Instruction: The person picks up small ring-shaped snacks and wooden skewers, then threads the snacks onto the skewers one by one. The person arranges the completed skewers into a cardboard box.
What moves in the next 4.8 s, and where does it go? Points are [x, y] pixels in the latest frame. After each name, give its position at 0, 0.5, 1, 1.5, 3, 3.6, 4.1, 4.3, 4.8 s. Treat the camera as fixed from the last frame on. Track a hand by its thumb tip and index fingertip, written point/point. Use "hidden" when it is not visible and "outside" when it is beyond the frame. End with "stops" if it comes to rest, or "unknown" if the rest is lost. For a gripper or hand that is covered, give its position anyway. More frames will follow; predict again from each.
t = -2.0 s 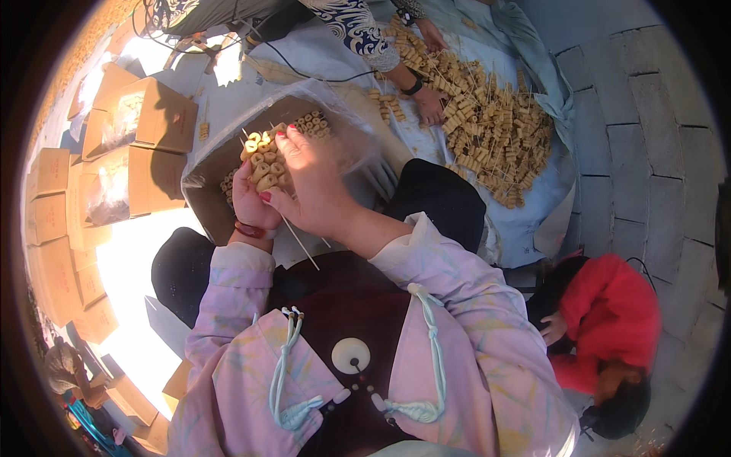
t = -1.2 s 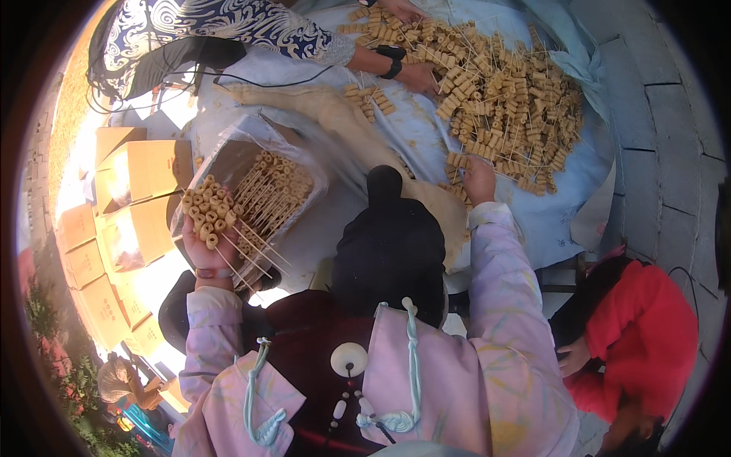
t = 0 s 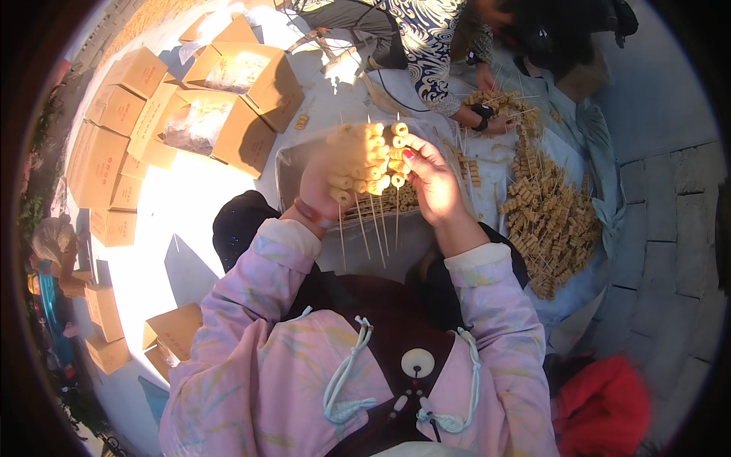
bundle of ring snack skewers: [360, 160] [363, 167] [362, 161] [356, 153] [378, 207] [378, 208] [374, 209] [380, 206] hidden
left hand: [337, 146]/[369, 134] [341, 158]/[369, 152] [335, 148]/[367, 139] [335, 147]/[363, 141] [377, 222]/[377, 185] [372, 221]/[378, 184] [368, 203]/[373, 190] [366, 211]/[371, 192] [357, 215]/[367, 190]
right hand: [409, 150]/[400, 134] [392, 165]/[390, 152] [379, 166]/[395, 143] [363, 175]/[373, 138] [442, 141]/[430, 132] [437, 139]/[423, 132] [433, 140]/[419, 134] [445, 136]/[431, 129] [548, 244]/[546, 242]

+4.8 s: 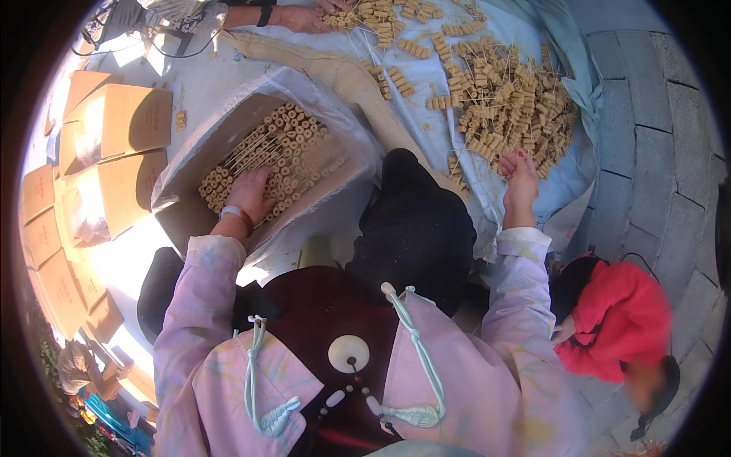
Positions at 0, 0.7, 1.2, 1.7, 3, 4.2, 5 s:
bundle of ring snack skewers: hidden hidden [458, 131] [446, 151] [458, 172] [564, 82] [518, 195]
left hand: [272, 201]/[270, 168] [262, 210]/[261, 176] [260, 208]/[260, 170] [263, 203]/[257, 168] [274, 189]/[260, 159] [396, 181]/[398, 136] [480, 220]/[470, 155]
right hand: [518, 153]/[515, 148] [469, 124]/[468, 120] [447, 160]/[455, 163] [459, 179]/[462, 180] [474, 179]/[467, 174] [540, 174]/[530, 166] [486, 267]/[468, 259]

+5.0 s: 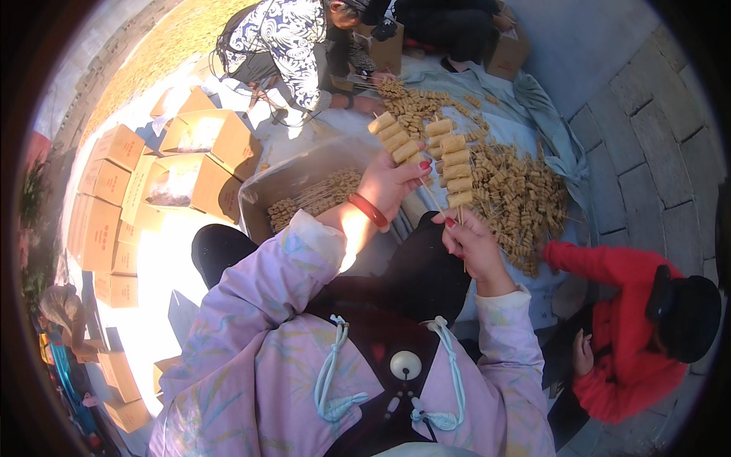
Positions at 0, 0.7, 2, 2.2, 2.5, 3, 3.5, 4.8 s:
bundle of ring snack skewers: [448, 160] [379, 171] [353, 183] [349, 185] [337, 183] [343, 163] [308, 160] [312, 168]
left hand: [423, 163]/[420, 143] [340, 154]/[365, 145] [315, 160]/[347, 157] [323, 160]/[349, 160] [331, 164]/[342, 159] [330, 158]/[354, 156] [296, 152]/[314, 146] [304, 157]/[313, 154]
right hand: [449, 222]/[437, 219] [398, 219]/[384, 225] [370, 216]/[378, 221] [362, 220]/[374, 227] [357, 209]/[367, 191] [344, 190]/[361, 160] [348, 161]/[372, 130] [493, 219]/[490, 217]

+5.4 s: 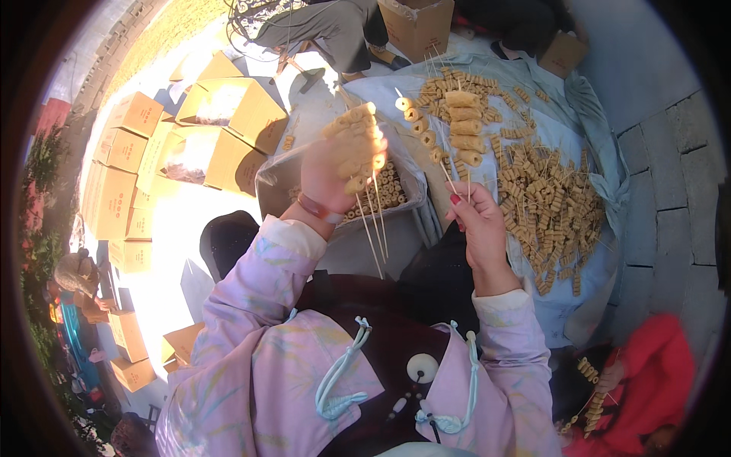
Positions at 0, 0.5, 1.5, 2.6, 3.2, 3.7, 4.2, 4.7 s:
bundle of ring snack skewers: [358, 149] [324, 167] [321, 181] [323, 126] [346, 173] [350, 179] [354, 183] [356, 185]
pair of ring snack skewers: [445, 128] [359, 163] [341, 177] hidden hidden hidden hidden hidden
left hand: [349, 145]/[371, 122] [296, 161]/[328, 136] [289, 165]/[317, 148] [319, 142]/[325, 102] [338, 188]/[344, 152] [343, 194]/[346, 160] [346, 200]/[348, 165] [350, 198]/[352, 167]
right hand: [455, 197]/[449, 184] [368, 227]/[360, 218] [355, 228]/[351, 216] [353, 169]/[359, 159] [360, 211]/[354, 207] [359, 216]/[352, 205] [360, 214]/[353, 210] [369, 199]/[370, 192]

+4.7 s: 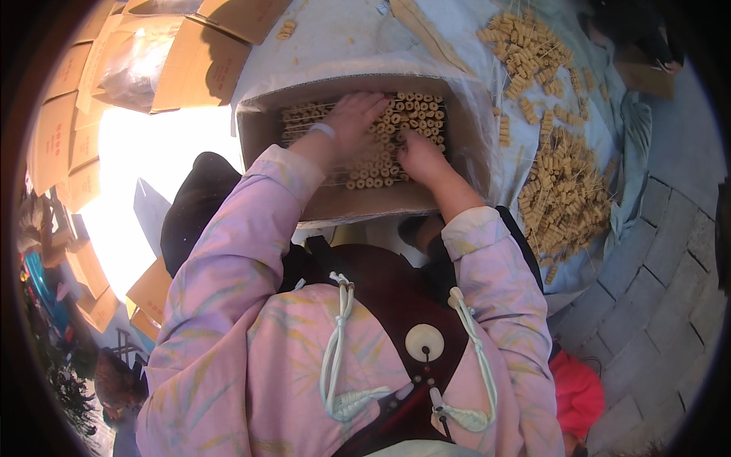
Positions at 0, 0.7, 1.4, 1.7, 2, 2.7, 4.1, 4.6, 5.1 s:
bundle of ring snack skewers: [386, 123] [372, 121] stops
left hand: [371, 138]/[387, 98] [355, 159]/[349, 143] [349, 133]/[345, 113] [348, 133]/[346, 112] [347, 128]/[345, 111] [356, 135]/[348, 119] [356, 161]/[350, 146] [355, 157]/[345, 146] [353, 148]/[344, 133]
right hand: [400, 150]/[400, 137] [393, 152]/[400, 136] [396, 137]/[403, 113] [393, 139]/[402, 113] [396, 142]/[402, 114] [402, 143]/[399, 135] [401, 162]/[404, 156] [396, 153]/[404, 140] [394, 138]/[403, 108]

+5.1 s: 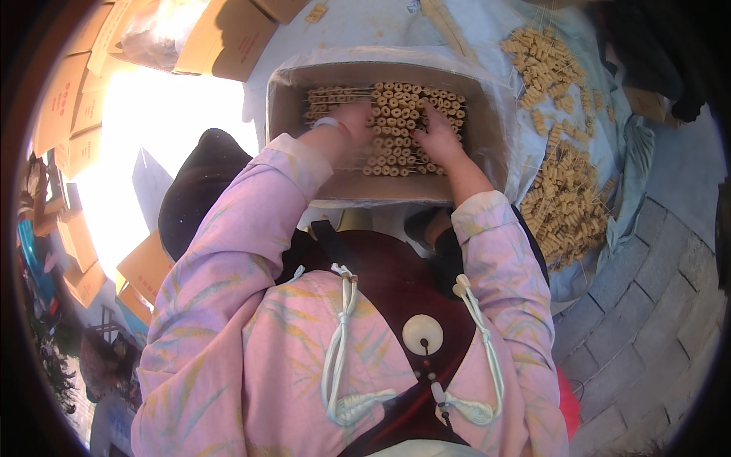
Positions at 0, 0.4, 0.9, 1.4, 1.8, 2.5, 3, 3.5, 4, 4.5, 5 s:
plastic-lined cardboard box: [388, 128] [391, 137] [393, 142] [399, 131] [397, 147] [395, 116] [391, 114] [392, 113] [396, 122] [394, 139] [383, 136]
left hand: [373, 136]/[365, 120] [368, 78]/[359, 69] [364, 197]/[365, 170] [281, 112]/[270, 102] [297, 110]/[290, 112] [294, 125]/[278, 115] [281, 135]/[265, 120] [283, 135]/[265, 120] [303, 130]/[281, 122] [311, 148]/[297, 133] [318, 138]/[305, 127]
right hand: [414, 131]/[425, 103] [505, 113]/[506, 92] [619, 263]/[621, 250] [557, 234]/[543, 215] [474, 202]/[486, 184] [524, 250]/[530, 246] [459, 242]/[481, 233] [463, 238]/[469, 232] [475, 259]/[480, 253] [492, 274]/[495, 268] [499, 275]/[501, 270]

